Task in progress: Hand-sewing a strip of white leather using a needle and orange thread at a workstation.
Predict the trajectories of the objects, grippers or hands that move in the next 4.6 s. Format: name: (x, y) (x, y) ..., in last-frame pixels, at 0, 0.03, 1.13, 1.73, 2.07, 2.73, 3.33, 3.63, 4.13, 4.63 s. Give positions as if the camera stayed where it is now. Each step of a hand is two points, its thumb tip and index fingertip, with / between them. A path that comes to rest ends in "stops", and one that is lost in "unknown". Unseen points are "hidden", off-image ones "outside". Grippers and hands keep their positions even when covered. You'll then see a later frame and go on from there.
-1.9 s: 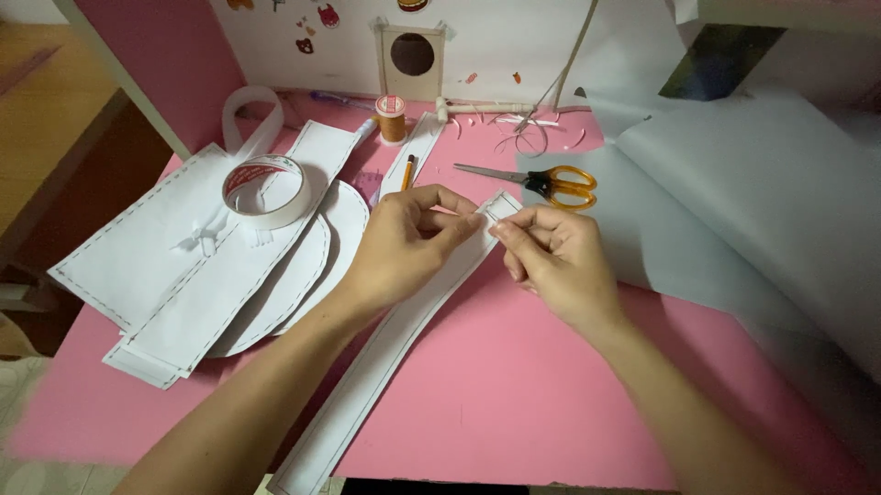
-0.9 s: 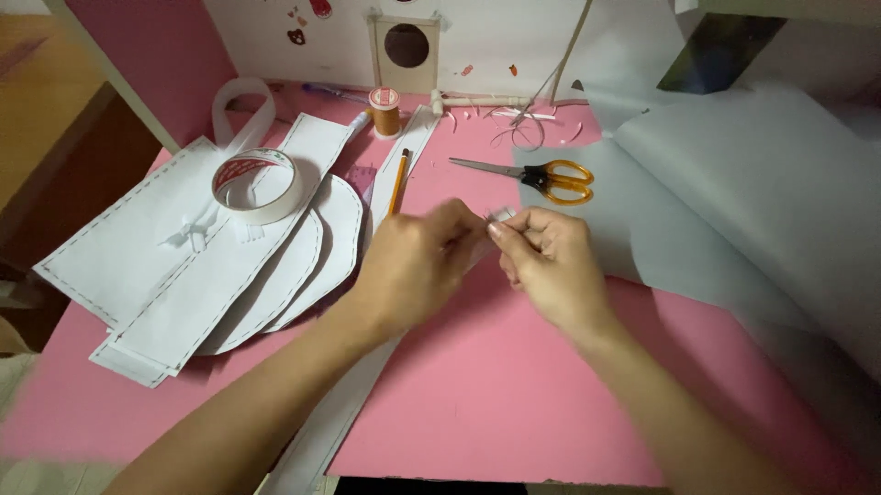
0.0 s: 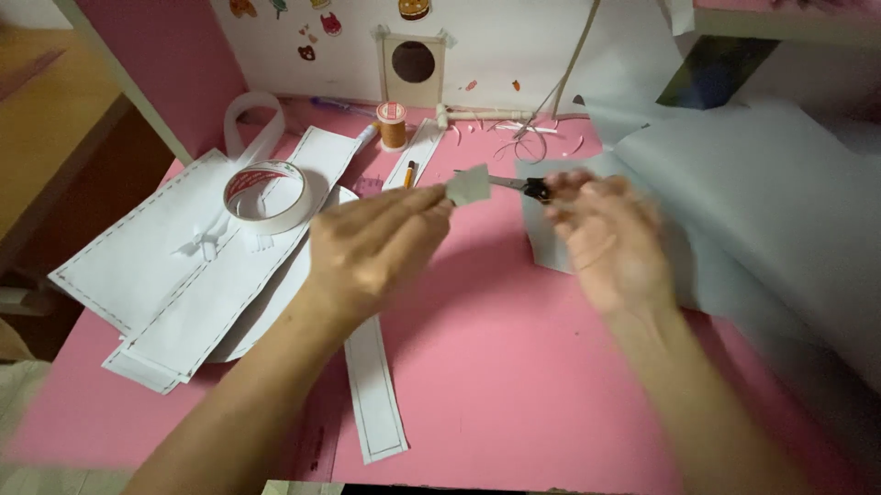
long white leather strip: (361, 330) (364, 336) (371, 364) (371, 364) (371, 364) (371, 365) (372, 367) (368, 363) (366, 360) (382, 356)
left hand: (448, 220)/(454, 218) (450, 223)/(458, 221) (489, 251)/(493, 247) (489, 250)/(495, 247) (489, 250)/(495, 248) (490, 249)/(495, 248) (489, 248)/(493, 244) (485, 245)/(496, 244) (495, 265)/(503, 259) (492, 254)/(500, 250)
right hand: (587, 199)/(586, 201) (597, 193)/(599, 196) (528, 220)/(536, 218) (530, 218)/(536, 217) (531, 220)/(543, 222) (527, 226)/(537, 228) (517, 234)/(521, 232) (525, 224)/(526, 227) (517, 230)/(522, 237) (525, 224)/(522, 223)

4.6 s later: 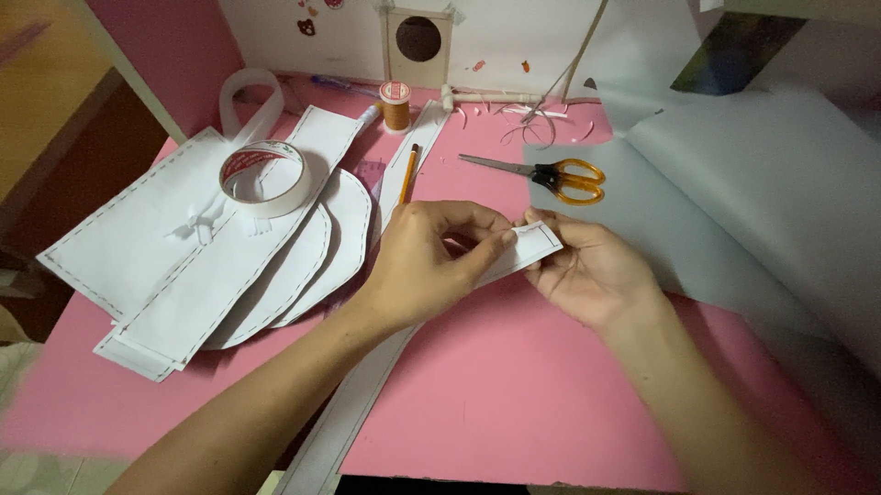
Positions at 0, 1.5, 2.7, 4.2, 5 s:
long white leather strip: (387, 346) (393, 324) (395, 333) (353, 350) (390, 320)
sewing needle with orange thread: hidden hidden (485, 215) hidden (502, 206)
left hand: (502, 243)/(510, 238) (500, 238)/(509, 234) (471, 225)/(479, 221) (458, 199)/(466, 190) (481, 226)/(476, 212)
right hand: (534, 212)/(531, 211) (524, 228)/(518, 229) (526, 215)/(520, 227) (489, 261)/(484, 257) (512, 222)/(500, 225)

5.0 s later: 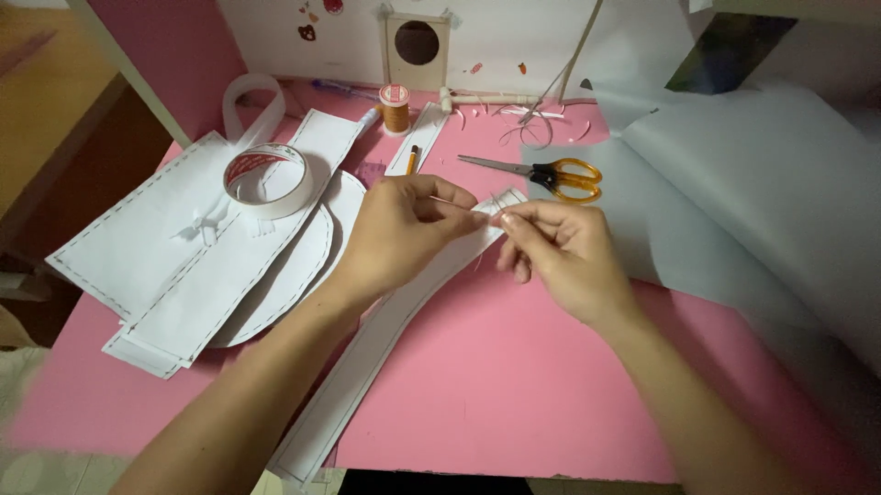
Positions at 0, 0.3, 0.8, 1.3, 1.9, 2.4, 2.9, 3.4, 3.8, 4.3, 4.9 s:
long white leather strip: (388, 319) (388, 321) (385, 324) (382, 327) (373, 345) (364, 368) (357, 362) (355, 338) (362, 313) (368, 333) (371, 328)
sewing needle with orange thread: (497, 206) (498, 214) (496, 217) (495, 221) (493, 217) (499, 216) (506, 212) (565, 191) (611, 175) (666, 155) (574, 186)
left hand: (476, 225)/(471, 212) (481, 228)/(477, 217) (484, 224)/(482, 215) (478, 227)/(484, 223) (476, 228)/(489, 214) (467, 227)/(488, 223) (480, 238)/(490, 239) (478, 245)/(481, 241) (482, 240)/(492, 232) (482, 254)/(490, 257) (482, 229)/(490, 222)
right hand: (506, 221)/(495, 224) (507, 228)/(495, 243) (508, 229)/(492, 237) (506, 238)/(488, 242) (505, 226)/(489, 228) (504, 221)/(490, 238) (495, 222)/(489, 237) (616, 167)/(607, 180) (691, 142)/(674, 155) (660, 143)/(647, 157) (644, 158)/(630, 141)

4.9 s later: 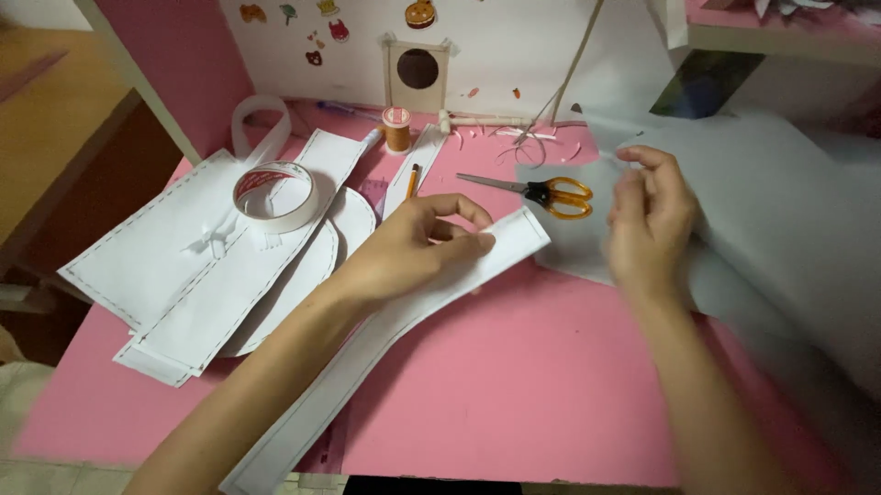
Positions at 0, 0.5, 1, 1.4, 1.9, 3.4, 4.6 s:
long white leather strip: (376, 334) (393, 326) (394, 329) (393, 328) (375, 360) (371, 370) (375, 368)
sewing needle with orange thread: (567, 201) (493, 225) (492, 228) (492, 226) (498, 234) (526, 235) (512, 236)
left hand: (482, 240)/(489, 235) (480, 232)/(477, 228) (481, 235)/(480, 229) (480, 231)/(482, 227) (474, 239)/(480, 231) (498, 257)/(507, 250) (487, 246)/(492, 244)
right hand: (631, 176)/(618, 160) (502, 240)/(493, 239) (504, 239)/(491, 242) (505, 235)/(491, 239) (506, 243)/(493, 244) (531, 227)/(536, 226) (516, 237)/(513, 233)

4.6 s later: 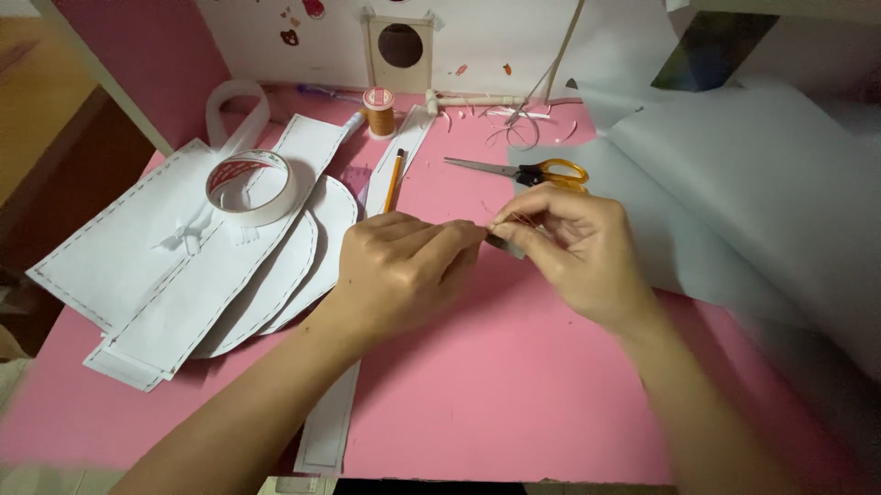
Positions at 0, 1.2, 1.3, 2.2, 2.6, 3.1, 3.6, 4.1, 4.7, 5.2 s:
long white leather strip: (347, 371) (360, 329) (354, 329) (363, 335) (370, 335) (386, 335) (377, 343) (379, 346) (352, 316) (360, 332)
sewing needle with orange thread: (493, 227) hidden hidden hidden hidden (467, 224) (464, 228) (466, 224) (576, 149) hidden
left hand: (466, 238)/(470, 237) (468, 249)/(473, 252) (460, 240)/(469, 245) (463, 234)/(465, 242) (458, 234)/(458, 243) (466, 233)/(469, 238) (463, 230)/(456, 232) (460, 229)/(460, 235) (400, 179)/(403, 179) (448, 198)/(453, 191)
right hand: (498, 228)/(494, 224) (491, 221)/(487, 238) (500, 195)/(480, 213) (491, 224)/(487, 232) (486, 221)/(480, 227) (470, 226)/(471, 218) (474, 222)/(466, 222) (472, 221)/(468, 214) (564, 170)/(560, 169) (507, 209)/(503, 205)

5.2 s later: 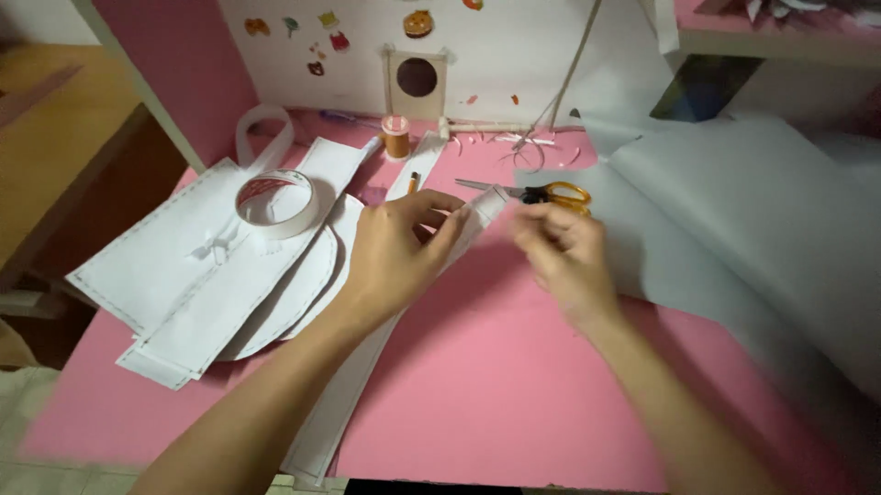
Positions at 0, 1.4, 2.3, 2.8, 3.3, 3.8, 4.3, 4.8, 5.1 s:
long white leather strip: (374, 340) (393, 333) (382, 333) (372, 343) (362, 380) (360, 370) (366, 368) (364, 341) (346, 341)
left hand: (459, 216)/(464, 210) (471, 241)/(473, 239) (468, 240)/(475, 234) (460, 243)/(474, 234) (464, 248)/(461, 265) (449, 236)/(463, 227) (471, 255)/(491, 248) (479, 280)/(493, 279) (472, 268)/(477, 265)
right hand: (513, 227)/(509, 223) (503, 244)/(495, 237) (502, 250)/(490, 243) (503, 251)/(490, 246) (503, 254)/(490, 255) (499, 239)/(488, 243) (494, 231)/(493, 231) (632, 180)/(624, 188) (684, 169)/(664, 172)

